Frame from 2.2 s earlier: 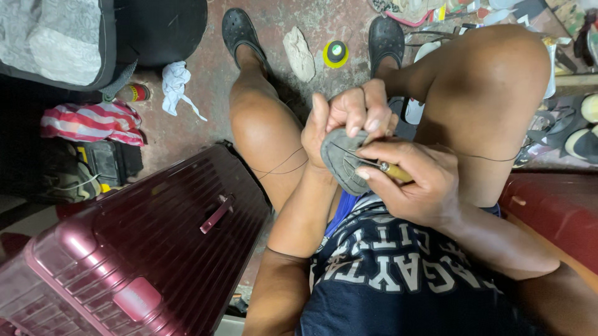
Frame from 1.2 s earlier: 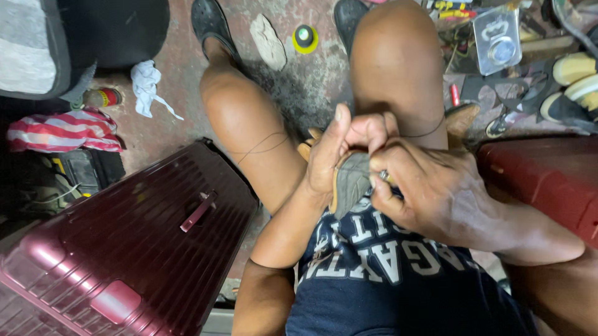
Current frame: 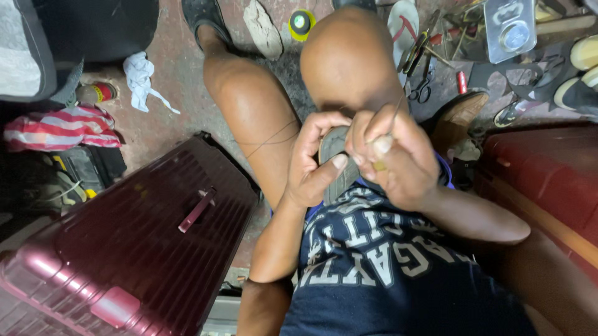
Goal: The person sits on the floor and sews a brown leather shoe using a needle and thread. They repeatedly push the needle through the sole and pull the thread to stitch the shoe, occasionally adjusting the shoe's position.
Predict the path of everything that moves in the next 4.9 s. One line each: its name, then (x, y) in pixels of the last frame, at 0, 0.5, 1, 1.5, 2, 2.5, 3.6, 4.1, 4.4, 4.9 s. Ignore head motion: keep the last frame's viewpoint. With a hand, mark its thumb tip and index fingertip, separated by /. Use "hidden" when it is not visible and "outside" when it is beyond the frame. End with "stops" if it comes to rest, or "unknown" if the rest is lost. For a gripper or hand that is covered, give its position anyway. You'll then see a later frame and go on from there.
brown leather shoe with grey sole: (336, 159) (332, 158) (337, 157) (334, 158) (338, 159) (335, 160) (342, 163) (343, 159) (348, 154) (344, 153)
wooden-handled stitching awl: (381, 157) (382, 150) (379, 156) hidden hidden hidden (381, 130) (394, 141) (393, 136) (377, 142)
left hand: (345, 162)/(345, 126) (340, 159)/(338, 123) (336, 166)/(337, 127) (337, 165)/(338, 126) (340, 168)/(343, 131) (342, 168)/(344, 131) (327, 171)/(323, 115) (323, 161)/(338, 122) (348, 155)/(333, 134) (346, 157)/(323, 133)
right hand: (382, 139)/(374, 146) (380, 141)/(373, 149) (388, 143)/(362, 140) (375, 148)/(347, 141) (387, 145)/(355, 142) (383, 152)/(344, 150) (360, 144)/(353, 130) (371, 149)/(367, 133) (369, 143)/(366, 126) (384, 151)/(360, 137)

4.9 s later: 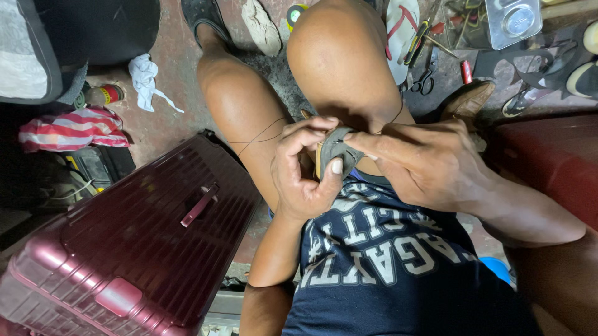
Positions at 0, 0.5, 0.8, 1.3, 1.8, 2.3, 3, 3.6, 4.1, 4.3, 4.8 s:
brown leather shoe with grey sole: (338, 153) (336, 152) (339, 153) (344, 165) (351, 170) (335, 174) (375, 172) (362, 172) (348, 176) (346, 178) (337, 176)
wooden-handled stitching awl: (373, 141) (359, 146) (351, 149) (364, 151) (388, 158) (394, 149) (466, 137) (450, 140) (418, 153) (416, 149) (397, 138)
black sewing thread: (262, 137) (262, 137) (262, 137) (262, 137) (262, 137) (262, 137) (221, 176) (258, 150) (256, 154) stops
left hand: (340, 157)/(316, 133) (337, 154)/(319, 136) (339, 156)/(320, 140) (321, 158)/(328, 141) (334, 159)/(335, 142) (270, 140)/(269, 125) (285, 175)/(271, 179) (245, 171)/(240, 197) (268, 176)/(261, 176) (273, 181)/(256, 197) (308, 186)/(284, 168)
right hand: (379, 151)/(354, 137) (382, 157)/(351, 143) (401, 161)/(346, 145) (398, 163)/(365, 147) (416, 167)/(386, 148) (364, 179)/(364, 139) (445, 175)/(440, 136) (416, 179)/(411, 143) (375, 183)/(375, 139) (376, 170)/(378, 140) (362, 176)/(361, 127)

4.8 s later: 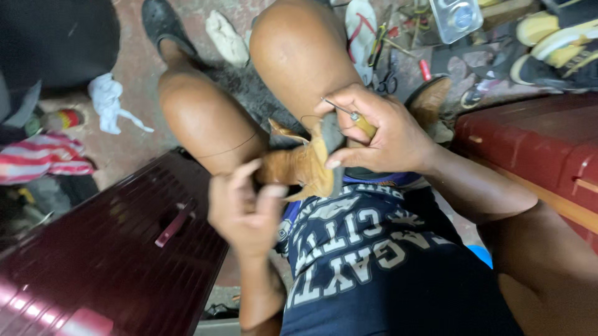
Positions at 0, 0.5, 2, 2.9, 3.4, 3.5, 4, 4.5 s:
brown leather shoe with grey sole: (306, 164) (315, 145) (315, 138) (313, 134) (326, 146) (325, 146) (311, 136) (324, 158)
wooden-handled stitching awl: (359, 120) (365, 104) (357, 113) (372, 60) (351, 65) (348, 59) (348, 115) (388, 109)
black sewing thread: (230, 149) (230, 149) (237, 126) (313, 105) (245, 123) (244, 120) (230, 128) (271, 188)
left hand: (281, 180)/(255, 164) (323, 158)/(299, 114) (263, 143)/(254, 130) (286, 161)/(246, 126) (328, 145)/(317, 117) (325, 145)/(317, 118) (274, 150)/(274, 128) (253, 189)/(235, 208)
right hand: (331, 162)/(324, 114) (336, 117)/(345, 112) (307, 164)/(345, 110) (360, 66)/(360, 80) (346, 68)/(345, 85) (341, 66)/(342, 83) (296, 179)/(325, 102) (347, 137)/(358, 122)

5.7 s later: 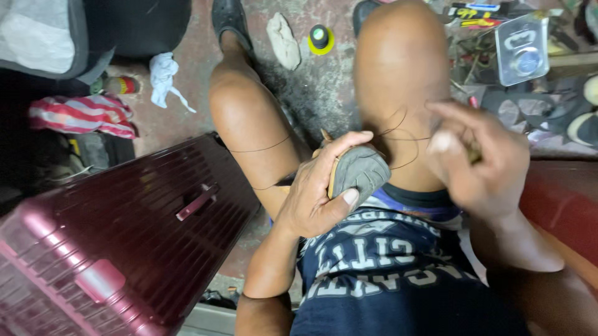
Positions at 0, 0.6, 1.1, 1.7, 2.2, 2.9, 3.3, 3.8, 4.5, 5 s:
brown leather shoe with grey sole: (358, 175) (342, 184) (342, 184) (344, 185) (328, 188) (305, 134) (322, 113) (331, 101) (333, 108) (332, 121)
brown leather shoe with grey sole: (490, 143) (490, 143) (490, 143) (490, 143) (490, 143) (490, 143) (490, 143) (490, 143) (474, 157) (573, 149)
wooden-handled stitching awl: (469, 149) (364, 181) (359, 184) (393, 163) hidden hidden (453, 123) (519, 130) (486, 153) (514, 134)
left hand: (356, 193)/(358, 135) (345, 202)/(347, 151) (344, 203)/(346, 151) (348, 203)/(342, 145) (326, 208)/(327, 149) (276, 117)/(280, 80) (314, 90)/(316, 54) (334, 72)/(330, 42) (335, 87)/(326, 51) (332, 109)/(324, 64)
right hand: (439, 135)/(431, 117) (380, 186)/(367, 174) (376, 190)/(363, 178) (368, 171)/(370, 149) (436, 124)/(430, 126) (457, 112)/(447, 114) (451, 123)/(455, 141) (504, 119)/(528, 128) (470, 147)/(494, 141) (577, 128)/(559, 105)

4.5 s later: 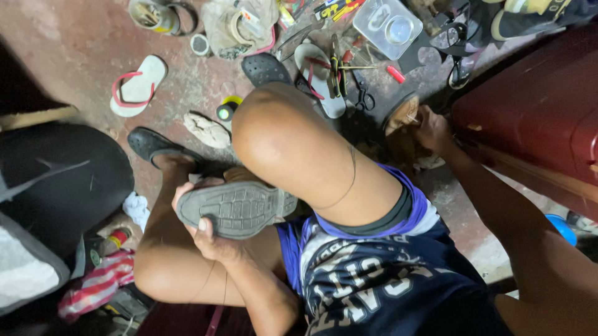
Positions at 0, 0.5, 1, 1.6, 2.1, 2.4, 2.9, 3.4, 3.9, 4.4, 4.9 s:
brown leather shoe with grey sole: (235, 208) (240, 217) (241, 225) (241, 226) (240, 227) (239, 228) (340, 283) (346, 275) stops
brown leather shoe with grey sole: (406, 131) (441, 139) (381, 179) (382, 184) (388, 186) (388, 186) (397, 217) (332, 218) (299, 223) (292, 224) (288, 220)
wooden-handled stitching awl: (415, 119) (407, 121) (386, 127) (379, 127) (380, 129) (380, 128) (370, 168) (313, 142) (313, 184) (314, 234) (324, 238)
left hand: (206, 221)/(189, 182) (214, 244)/(191, 200) (218, 264)/(195, 221) (220, 266)/(195, 222) (219, 264)/(195, 220) (218, 265)/(194, 222) outside/(375, 289) (347, 246)/(289, 223) (316, 223)/(270, 210) (316, 220)/(264, 215) (322, 220)/(270, 212)
right hand: (397, 123)/(414, 104) (436, 118)/(412, 100) (395, 189)/(340, 166) (377, 179)/(337, 176) (380, 174)/(342, 181) (392, 179)/(339, 181) (385, 210)/(349, 220) (319, 175)/(285, 163) (357, 222)/(367, 207) (330, 231)/(310, 234) (317, 241)/(296, 246)

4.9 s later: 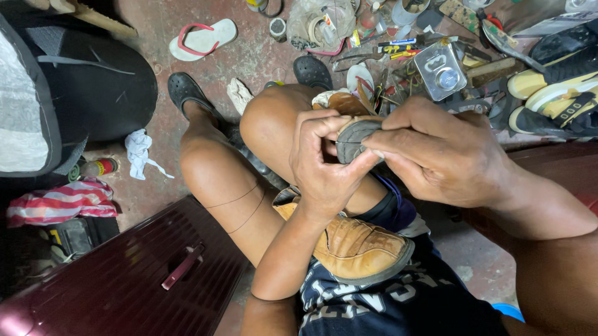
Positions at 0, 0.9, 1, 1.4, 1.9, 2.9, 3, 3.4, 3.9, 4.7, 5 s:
brown leather shoe with grey sole: (355, 135) (354, 133) (354, 133) (354, 132) (354, 132) (356, 135) (357, 135) (356, 135) (355, 135) (366, 136) (319, 146)
wooden-handled stitching awl: (393, 146) (415, 151) (418, 154) (413, 147) (411, 138) (408, 122) (412, 123) hidden hidden (446, 154) (438, 183)
left hand: (382, 147)/(342, 122) (377, 146)/(337, 121) (376, 146)/(337, 121) (375, 145)/(336, 120) (377, 146)/(337, 121) (374, 145)/(330, 124) (375, 148)/(331, 123) (377, 150)/(336, 126) (375, 147)/(334, 125) (389, 164)/(352, 128) (378, 207)/(327, 160)
right hand: (382, 151)/(373, 137) (380, 148)/(375, 135) (385, 151)/(378, 136) (379, 149)/(374, 136) (380, 151)/(377, 137) (380, 129)/(376, 112) (385, 129)/(379, 111) (394, 151)/(379, 136) (390, 151)/(376, 135) (402, 138)/(393, 129) (392, 164)/(386, 150)

